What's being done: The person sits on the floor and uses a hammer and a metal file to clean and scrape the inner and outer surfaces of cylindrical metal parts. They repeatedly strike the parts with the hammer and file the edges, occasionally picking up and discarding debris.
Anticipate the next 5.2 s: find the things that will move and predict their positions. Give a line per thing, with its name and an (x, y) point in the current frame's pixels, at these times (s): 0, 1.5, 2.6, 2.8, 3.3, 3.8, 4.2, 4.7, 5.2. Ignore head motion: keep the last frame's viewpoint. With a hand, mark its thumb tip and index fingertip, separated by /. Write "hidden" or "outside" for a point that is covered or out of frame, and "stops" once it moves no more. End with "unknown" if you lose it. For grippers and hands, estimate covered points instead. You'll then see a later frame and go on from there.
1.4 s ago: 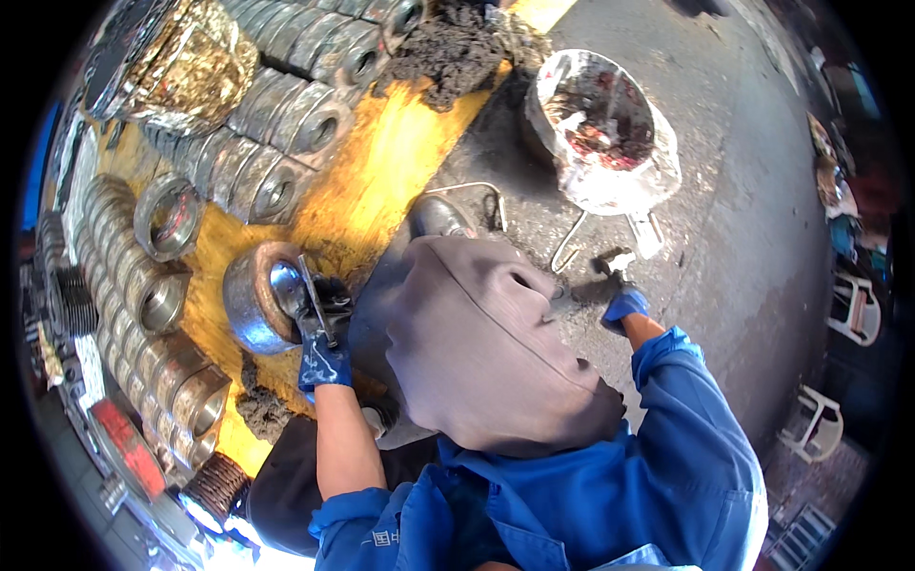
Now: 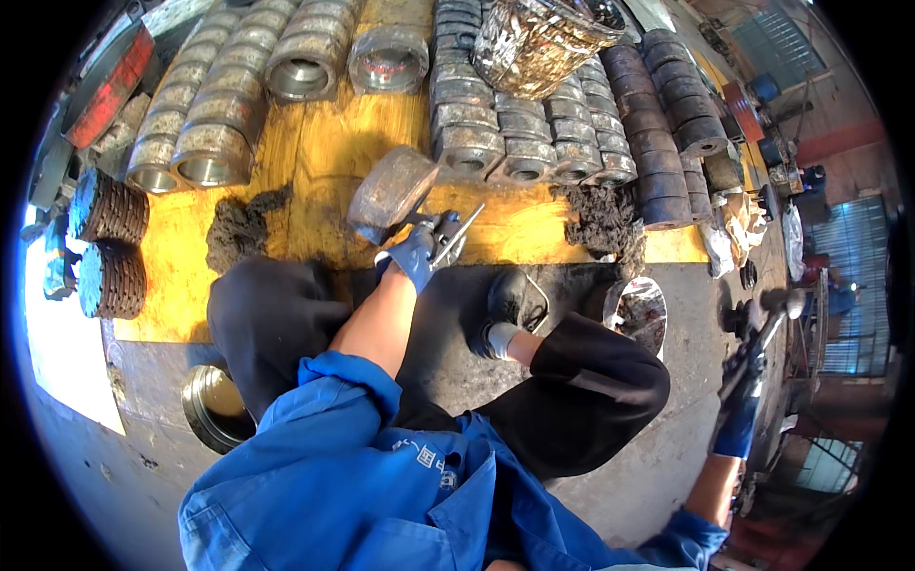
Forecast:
metal hammer: (772, 325) (499, 256) (616, 200) (631, 202) (580, 384) (562, 429) (562, 429) hidden hidden
flat metal file scraper with T-handle: (436, 233) (435, 231) (452, 248) (460, 255) (423, 227) (477, 226) (478, 119) (520, 131) (602, 159)
left hand: (436, 216)/(447, 215) (434, 216)/(441, 215) (455, 235)/(471, 240) (461, 239)/(476, 243) (434, 201)/(445, 207) (480, 197)/(491, 205) (495, 81)/(521, 97) (489, 99)/(498, 113) (334, 190)/(329, 200)
right hand: (754, 346)/(750, 331) (480, 278)/(482, 272) (592, 228)/(610, 210) (632, 233)/(640, 227) (580, 398)/(581, 405) (646, 381)/(646, 380) (604, 258)/(580, 231) (576, 175)/(530, 166) (627, 205)/(596, 186)

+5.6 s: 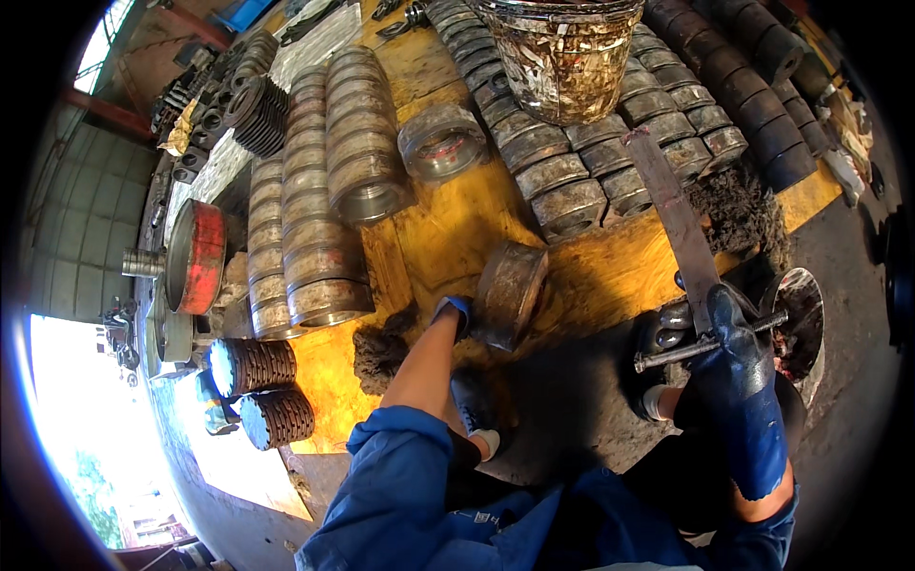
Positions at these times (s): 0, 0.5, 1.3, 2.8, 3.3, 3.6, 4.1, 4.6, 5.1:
flat metal file scraper with T-handle: (679, 228) (681, 241) (578, 296) (571, 285) (552, 302) (561, 304) (584, 314) (588, 287) (625, 247)
thin red greasy ring: hidden hidden (337, 187) (421, 214) (406, 215) (368, 205) (425, 230) (426, 220) (473, 237)
left hand: (472, 308)/(469, 306) (460, 302)/(461, 302) (348, 232)/(360, 225) (391, 247)/(388, 248) (386, 246)/(389, 247) (355, 247)/(371, 251) (395, 259)/(397, 268) (419, 247)/(430, 250) (458, 264)/(465, 264)
right hand: (710, 351)/(702, 317) (719, 301)/(689, 295) (652, 350)/(608, 339) (630, 310)/(589, 303) (637, 334)/(602, 310) (628, 331)/(583, 327) (665, 361)/(614, 328) (653, 330)/(629, 302) (709, 330)/(671, 276)

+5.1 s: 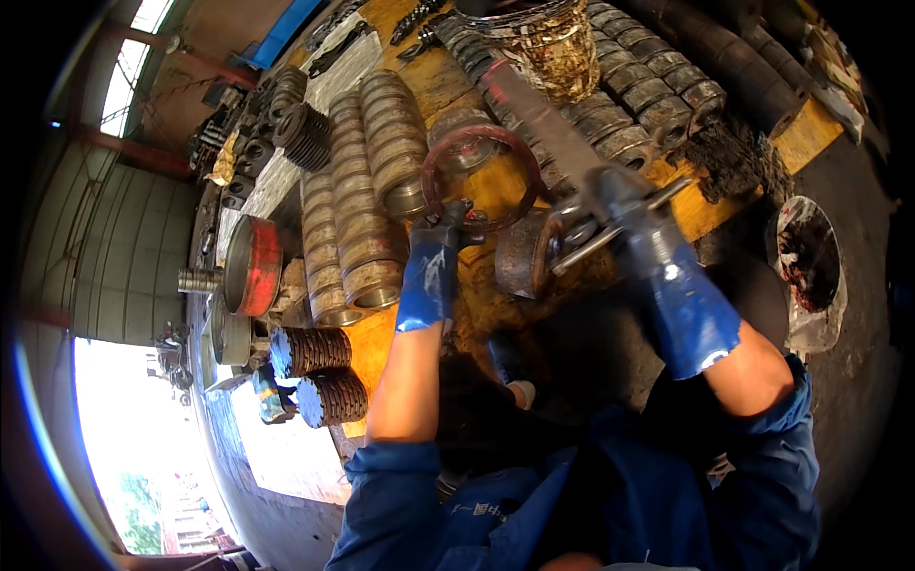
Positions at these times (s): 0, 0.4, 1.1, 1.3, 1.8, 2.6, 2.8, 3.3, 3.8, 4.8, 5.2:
flat metal file scraper with T-handle: (555, 140) (559, 196) (545, 189) (562, 185) (537, 209) (523, 230) (520, 233) (532, 226) (554, 201) (531, 218) (551, 201)
thin red greasy ring: (480, 178) (483, 169) (558, 200) (544, 186) (537, 199) (471, 239) (476, 244) (482, 248) (459, 210) (428, 168) (437, 184)
left hand: (471, 197)/(478, 201) (470, 202)/(490, 208) (490, 236)/(491, 216) (497, 246)/(499, 200) (516, 233)/(522, 220) (459, 228)/(459, 235) (469, 231)/(466, 235) (470, 235)/(471, 239) (442, 206)/(448, 203) (401, 192)/(409, 179) (408, 206)/(415, 199)
right hand: (630, 179)/(607, 162) (625, 211)/(599, 202) (606, 206)/(597, 209) (615, 207)/(605, 208) (583, 222)/(572, 227) (610, 260)/(568, 232) (611, 260)/(568, 235) (616, 249)/(573, 222) (600, 226)/(583, 207) (574, 220)/(555, 232) (584, 201)/(577, 210)

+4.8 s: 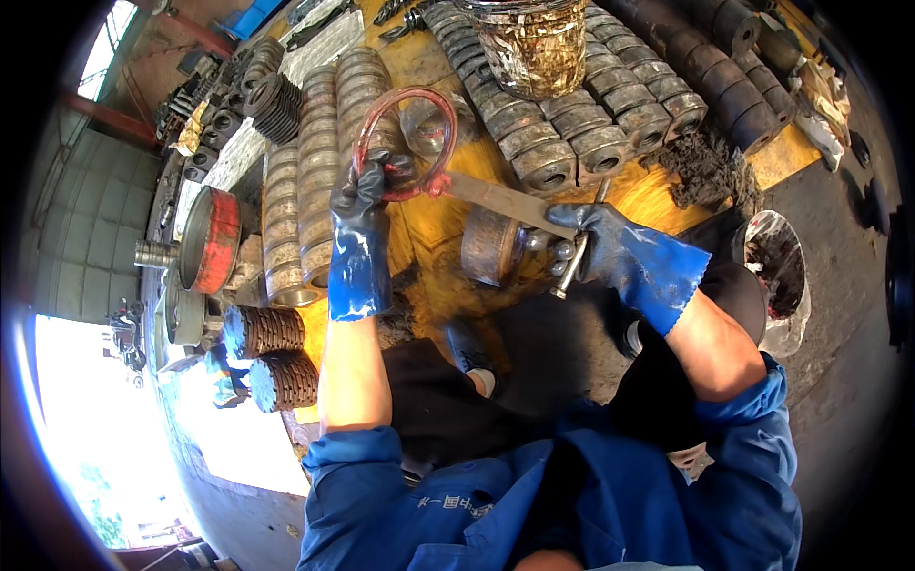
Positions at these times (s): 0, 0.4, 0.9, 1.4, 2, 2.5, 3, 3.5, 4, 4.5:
flat metal file scraper with T-handle: (508, 203) (529, 187) (514, 190) (667, 53) (764, 328) (740, 330) (760, 358) (822, 227) (468, 128) (457, 153)
thin red greasy ring: (406, 143) (412, 161) (413, 196) (390, 182) (400, 188) (405, 194) (412, 182) (368, 124) (331, 104) (363, 112)
left hand: (376, 165)/(385, 154) (381, 181)/(387, 175) (388, 189)/(397, 192) (362, 176)/(370, 174) (375, 181)/(382, 184) (378, 184)/(389, 193) (381, 191)/(388, 192) (334, 160)/(342, 143) (327, 144)/(334, 124) (349, 154)/(363, 134)
right hand: (552, 207)/(530, 218) (564, 189)/(554, 198) (549, 208)/(550, 211) (722, 98)/(701, 96) (761, 326)/(764, 311) (733, 353)/(739, 340) (749, 366)/(759, 353) (808, 283)/(811, 265) (530, 138)/(488, 156) (523, 164)/(488, 183)

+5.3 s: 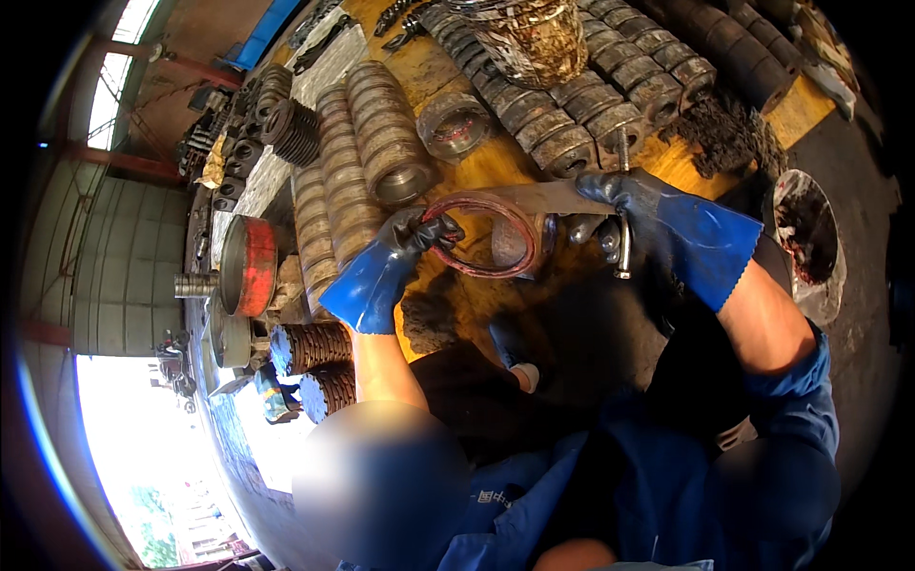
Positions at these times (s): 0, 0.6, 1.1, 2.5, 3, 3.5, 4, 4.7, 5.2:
flat metal file scraper with T-handle: (536, 198) (549, 164) (539, 181) (581, 196) (586, 199) (597, 193) (568, 223) (606, 201) (583, 209)
thin red greasy ring: (482, 236) (483, 207) (470, 199) (475, 172) (464, 145) (493, 190) (510, 221) (495, 169) (469, 130)
left hand: (439, 225)/(438, 221) (460, 207)/(457, 204) (448, 191)/(452, 192) (448, 187)/(457, 184) (430, 174)/(440, 161) (463, 204)/(469, 196) (494, 220)/(499, 220) (463, 185)/(472, 175) (438, 164)/(444, 151)
right hand: (548, 182)/(538, 212) (586, 166)/(568, 183) (632, 215)/(585, 183) (619, 215)/(613, 220) (645, 209)/(626, 230) (647, 212)/(635, 227) (642, 271)/(608, 241) (655, 221)/(640, 231) (633, 226)/(609, 241)

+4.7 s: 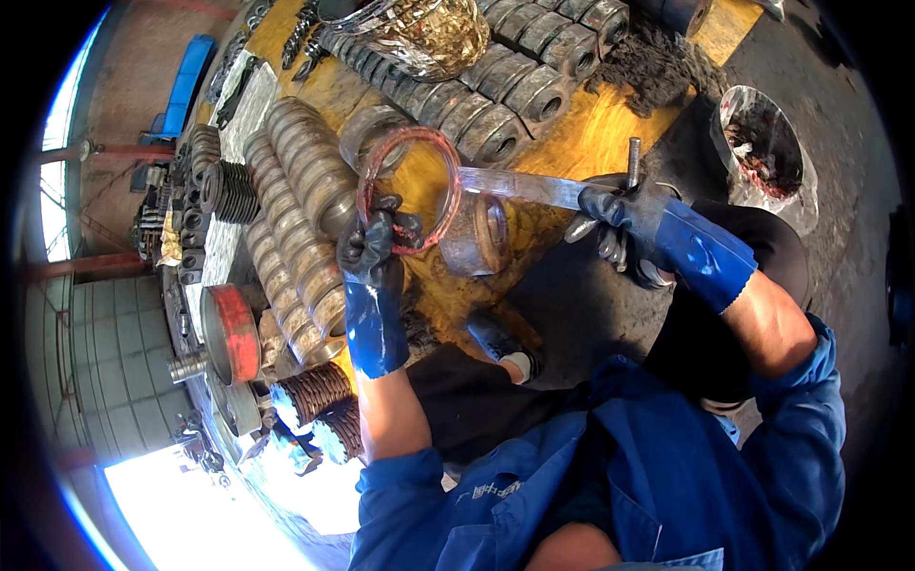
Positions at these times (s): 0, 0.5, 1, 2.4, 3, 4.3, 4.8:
flat metal file scraper with T-handle: (532, 188) (507, 207) (521, 185) (510, 165) (517, 157) (515, 163) (503, 109)
thin red greasy ring: (409, 190) (369, 161) (369, 160) (349, 171) (364, 172) (430, 208) (436, 197)
left hand: (381, 218)/(389, 203) (348, 209)/(352, 189) (345, 209)/(350, 189) (317, 221)/(325, 200) (329, 227)/(332, 206) (386, 231)/(399, 211) (400, 212)/(412, 195)
right hand: (589, 196)/(578, 208) (565, 210)/(546, 230) (584, 173)/(564, 198) (602, 169)/(576, 185) (610, 160)/(583, 170) (609, 166)/(588, 193) (651, 131)/(624, 157)

